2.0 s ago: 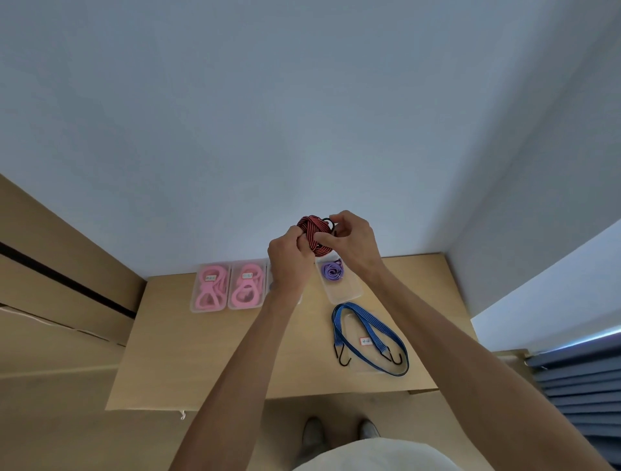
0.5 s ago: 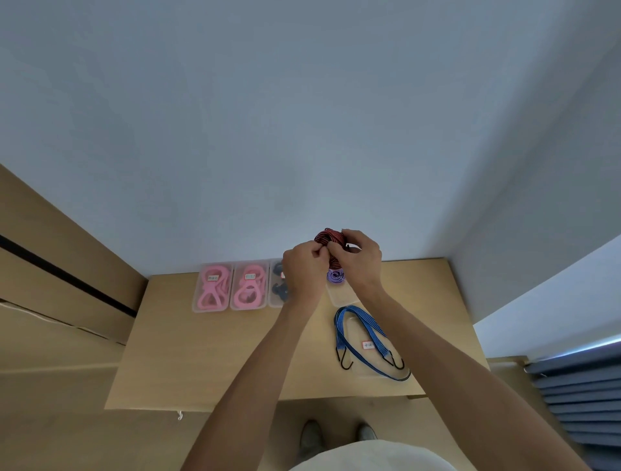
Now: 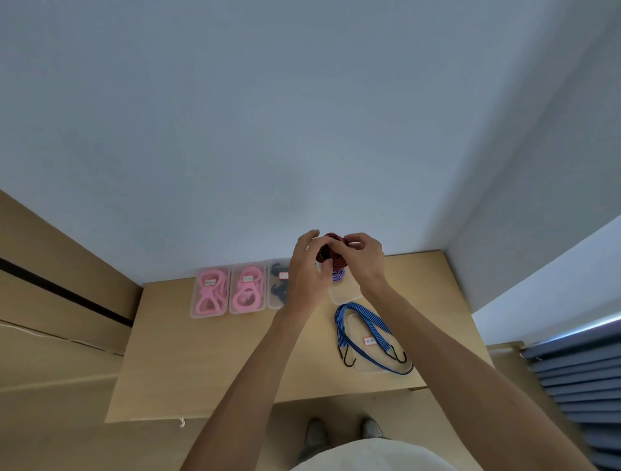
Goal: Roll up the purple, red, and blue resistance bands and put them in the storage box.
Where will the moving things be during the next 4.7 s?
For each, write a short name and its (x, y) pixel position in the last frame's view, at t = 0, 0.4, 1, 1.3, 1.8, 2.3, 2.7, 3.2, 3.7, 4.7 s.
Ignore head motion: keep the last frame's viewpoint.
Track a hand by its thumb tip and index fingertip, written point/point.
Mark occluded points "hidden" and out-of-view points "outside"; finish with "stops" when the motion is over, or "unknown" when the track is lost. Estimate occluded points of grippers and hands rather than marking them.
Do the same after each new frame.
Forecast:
red striped resistance band: (333, 251) (325, 248) (325, 257) (333, 251) (372, 212) (364, 197) (352, 194) (346, 196) (344, 232) (340, 280)
left hand: (324, 261)/(329, 241) (308, 255)/(310, 242) (320, 258)/(317, 253) (311, 250)/(317, 249) (359, 216)/(366, 212) (349, 202)/(350, 194) (340, 189)/(343, 188) (341, 200)/(340, 186) (339, 234)/(336, 224) (336, 289)/(334, 279)
right hand: (333, 239)/(342, 239) (327, 239)/(334, 239) (328, 251)/(337, 250) (338, 243)/(343, 242) (382, 205)/(382, 207) (374, 190)/(374, 193) (359, 187)/(357, 190) (362, 183)/(355, 188) (359, 217)/(353, 229) (351, 276)/(347, 274)

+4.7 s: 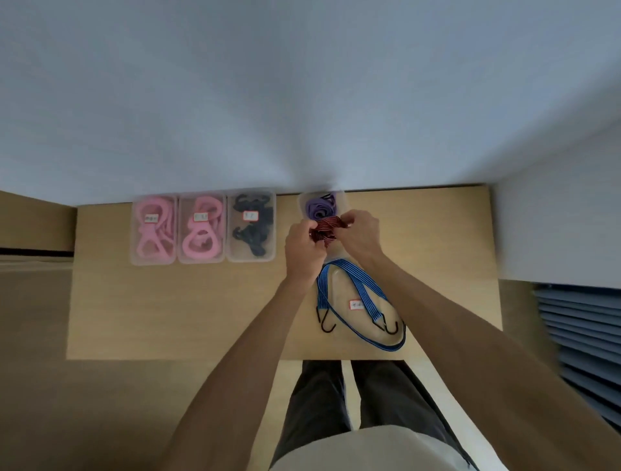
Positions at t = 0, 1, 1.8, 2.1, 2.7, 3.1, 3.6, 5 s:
blue striped resistance band: (359, 301) (359, 301) (359, 301) (356, 293) (371, 285) (385, 278) (395, 272) (359, 301)
left hand: (318, 243)/(318, 228) (307, 233)/(306, 220) (305, 272)/(306, 275) (328, 305)/(319, 305) (339, 310)/(325, 310) (338, 295)/(338, 296) (347, 230)/(351, 241) (296, 358)/(314, 348)
right hand: (340, 231)/(337, 225) (330, 225)/(331, 229) (355, 261)/(353, 258) (347, 300)/(347, 306) (361, 300)/(352, 291) (376, 297)/(368, 273) (361, 238)/(352, 255) (356, 289)/(327, 333)

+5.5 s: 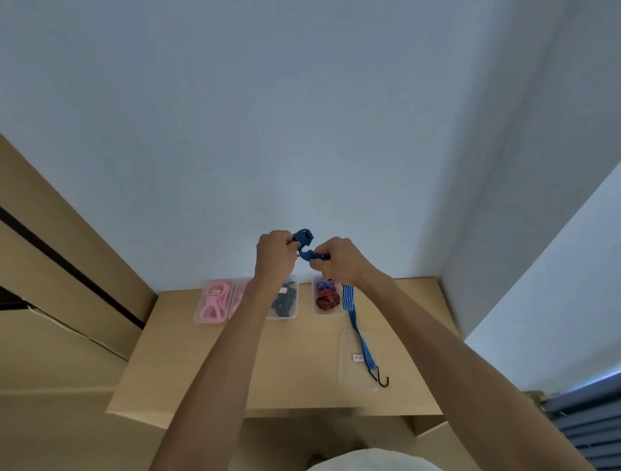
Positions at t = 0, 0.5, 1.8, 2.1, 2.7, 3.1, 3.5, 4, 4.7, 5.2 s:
blue striped resistance band: (310, 251) (335, 263) (326, 250) (326, 247) (314, 256) (286, 255) (313, 250) (308, 233) (302, 252) (314, 256)
left hand: (291, 244)/(290, 254) (312, 262)/(316, 268) (311, 247)/(316, 256) (309, 248)/(318, 258) (306, 259)/(306, 268) (282, 264)/(277, 271) (303, 261)/(293, 265) (300, 241)/(300, 247) (293, 256)/(290, 259) (301, 264)/(303, 267)
right hand: (316, 262)/(322, 271) (323, 238)/(325, 252) (325, 235)/(320, 254) (323, 232)/(319, 246) (308, 258)/(306, 268) (297, 266)/(297, 269) (305, 235)/(308, 238) (305, 235)/(297, 239) (311, 261)/(315, 262) (303, 251)/(307, 242)

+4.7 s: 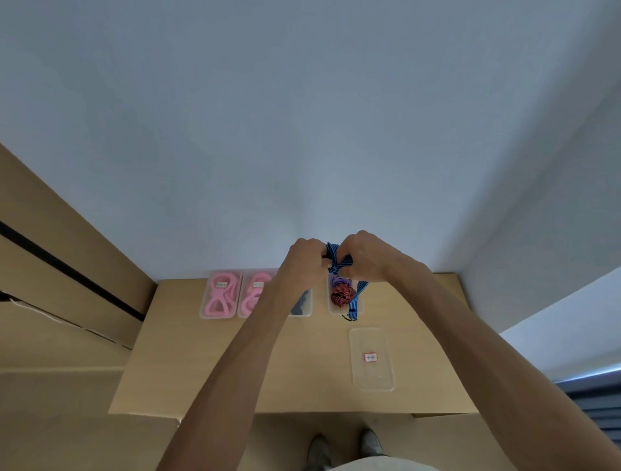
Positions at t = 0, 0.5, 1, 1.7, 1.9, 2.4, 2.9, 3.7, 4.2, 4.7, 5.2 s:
blue striped resistance band: (337, 259) (351, 265) (357, 270) (330, 245) (327, 260) (352, 253) (324, 246) (346, 270) (347, 278) (358, 279) (349, 243)
left hand: (323, 260)/(321, 266) (332, 271)/(335, 274) (335, 267)/(338, 276) (309, 241)/(312, 247) (310, 255)/(310, 259) (331, 247)/(340, 252) (302, 246)/(307, 253) (323, 267)/(330, 272) (324, 271)/(331, 278) (340, 271)/(348, 279) (330, 251)/(336, 253)
right hand: (345, 269)/(350, 269) (337, 257)/(342, 247) (340, 243)/(347, 262) (334, 259)/(335, 279) (345, 263)/(340, 265) (353, 229)/(342, 240) (336, 276)/(335, 281) (351, 248)/(346, 250) (355, 260)/(350, 258) (356, 249)/(355, 250) (350, 256)/(338, 249)

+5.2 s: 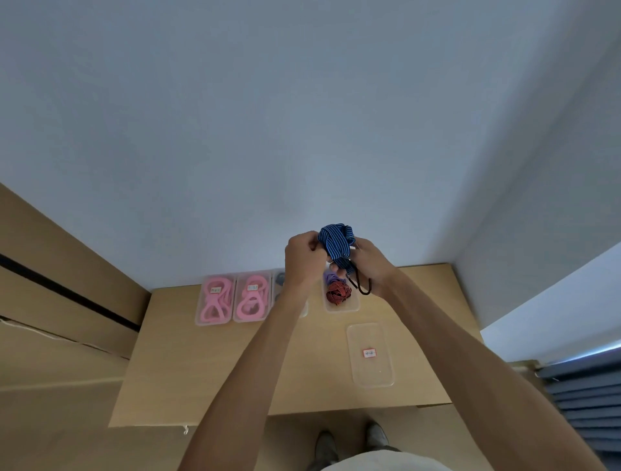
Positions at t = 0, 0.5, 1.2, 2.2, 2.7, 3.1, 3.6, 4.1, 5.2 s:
blue striped resistance band: (337, 242) (313, 240) (344, 260) (325, 227) (306, 225) stops
left hand: (319, 251)/(324, 253) (297, 255)/(303, 255) (323, 270)/(334, 269) (313, 242)/(319, 238) (293, 239)/(295, 239) (295, 233)/(297, 233) (300, 244)/(306, 236) (302, 241)/(308, 229) (301, 241)/(307, 236)
right hand: (338, 255)/(326, 249) (346, 256)/(329, 252) (348, 255)/(326, 223) (333, 251)/(332, 251) (332, 238)/(327, 231) (332, 215)/(322, 217) (322, 214)/(318, 215) (321, 205)/(317, 206) (315, 211)/(321, 208)

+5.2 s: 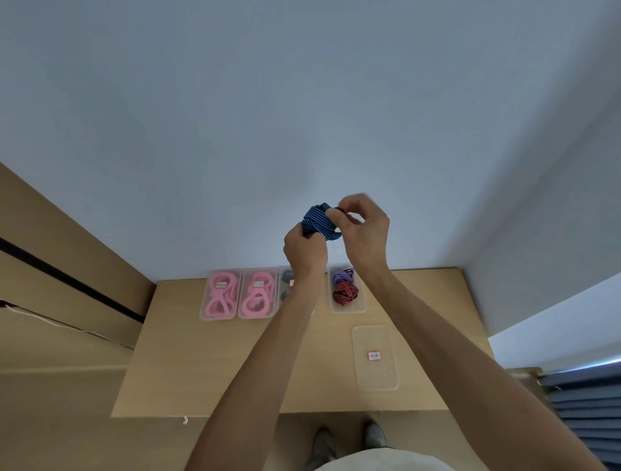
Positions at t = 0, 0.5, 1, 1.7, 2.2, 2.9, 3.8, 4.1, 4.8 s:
blue striped resistance band: (321, 221) (316, 233) (322, 241) (350, 251) (362, 272) (350, 294) (348, 298) (345, 299) (343, 301)
left hand: (314, 242)/(321, 237) (313, 252)/(320, 250) (323, 261)/(327, 261) (341, 256)/(341, 236) (354, 276)/(352, 267) (344, 300)/(344, 302) (340, 301)/(340, 285) (345, 303)/(342, 291) (340, 300)/(338, 293)
right hand: (332, 212)/(338, 209) (317, 238)/(322, 219) (337, 239)/(329, 230) (355, 238)/(355, 244) (361, 268)/(363, 262) (353, 298)/(349, 289) (357, 301)/(353, 295) (358, 302)/(350, 297) (353, 295)/(352, 299)

